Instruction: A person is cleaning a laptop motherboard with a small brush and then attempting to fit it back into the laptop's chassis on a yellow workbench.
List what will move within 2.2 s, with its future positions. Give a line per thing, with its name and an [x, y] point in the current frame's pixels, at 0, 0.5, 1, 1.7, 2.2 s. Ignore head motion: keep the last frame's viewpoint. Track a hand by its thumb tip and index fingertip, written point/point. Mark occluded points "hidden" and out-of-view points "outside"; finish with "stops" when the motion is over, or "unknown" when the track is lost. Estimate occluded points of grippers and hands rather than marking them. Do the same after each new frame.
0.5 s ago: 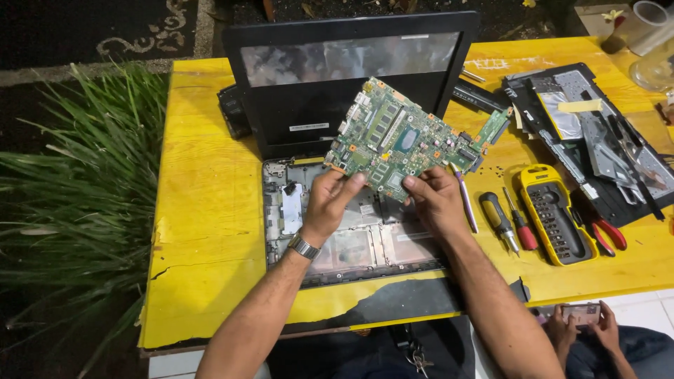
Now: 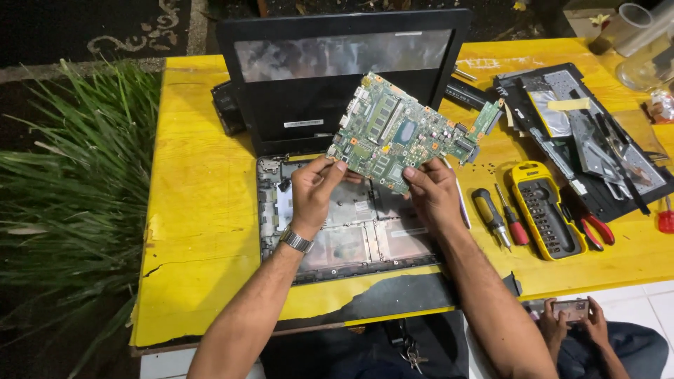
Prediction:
left hand: [351, 161]/[355, 175] [353, 158]/[350, 188] [360, 164]/[355, 188] [351, 165]/[354, 179] [352, 163]/[355, 185]

